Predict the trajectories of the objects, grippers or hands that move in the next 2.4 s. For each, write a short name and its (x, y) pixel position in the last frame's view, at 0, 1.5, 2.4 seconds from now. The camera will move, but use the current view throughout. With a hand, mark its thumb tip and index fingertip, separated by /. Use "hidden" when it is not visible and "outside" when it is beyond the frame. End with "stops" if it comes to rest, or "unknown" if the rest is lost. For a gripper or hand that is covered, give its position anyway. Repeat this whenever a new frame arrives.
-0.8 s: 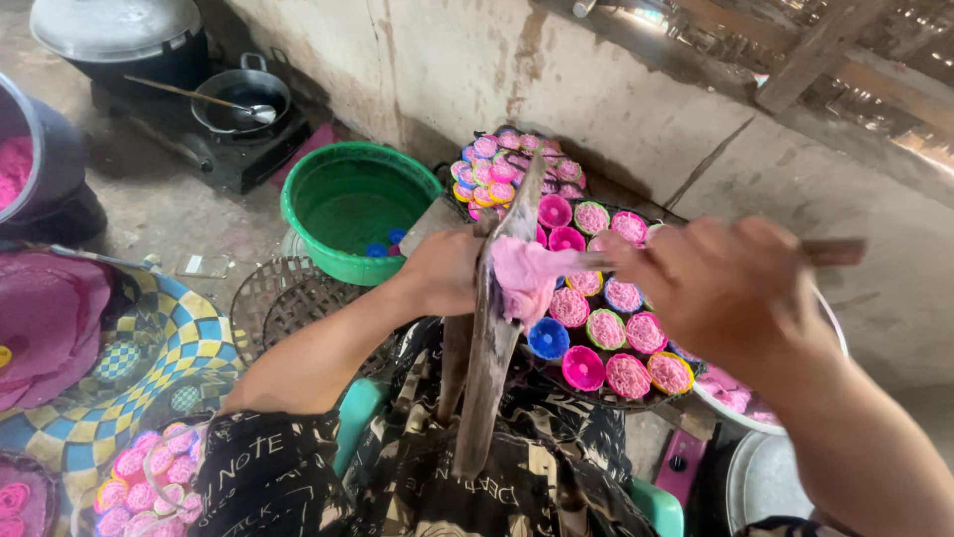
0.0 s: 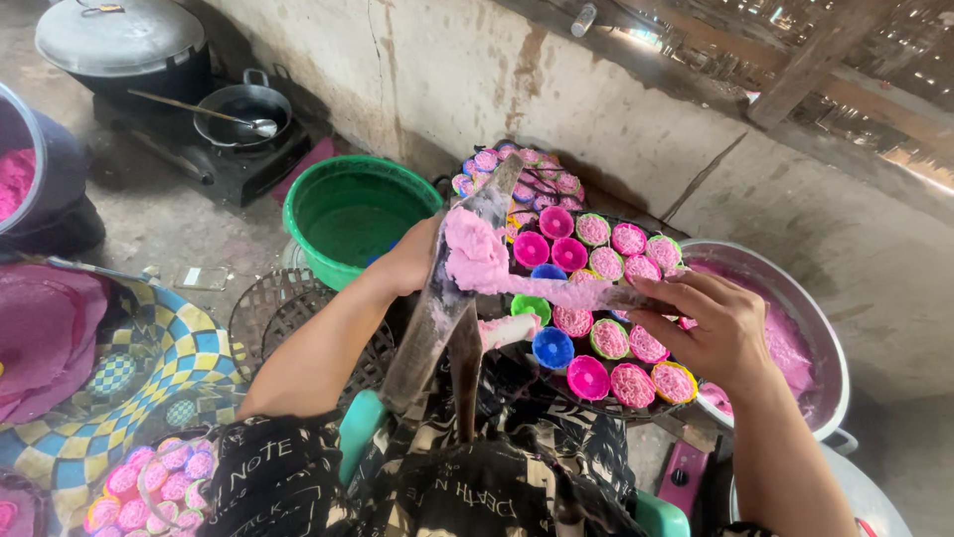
wooden dough press: (452, 288) (473, 292) (481, 298)
long flat wooden spatula: (611, 295) (655, 292) (634, 273)
lump of pink dough: (474, 249) (492, 253) (495, 265)
left hand: (479, 260)/(483, 230) (485, 274)/(480, 252) (483, 284)/(479, 252)
right hand: (637, 311)/(644, 283) (644, 296)/(649, 275) (583, 280)/(601, 265)

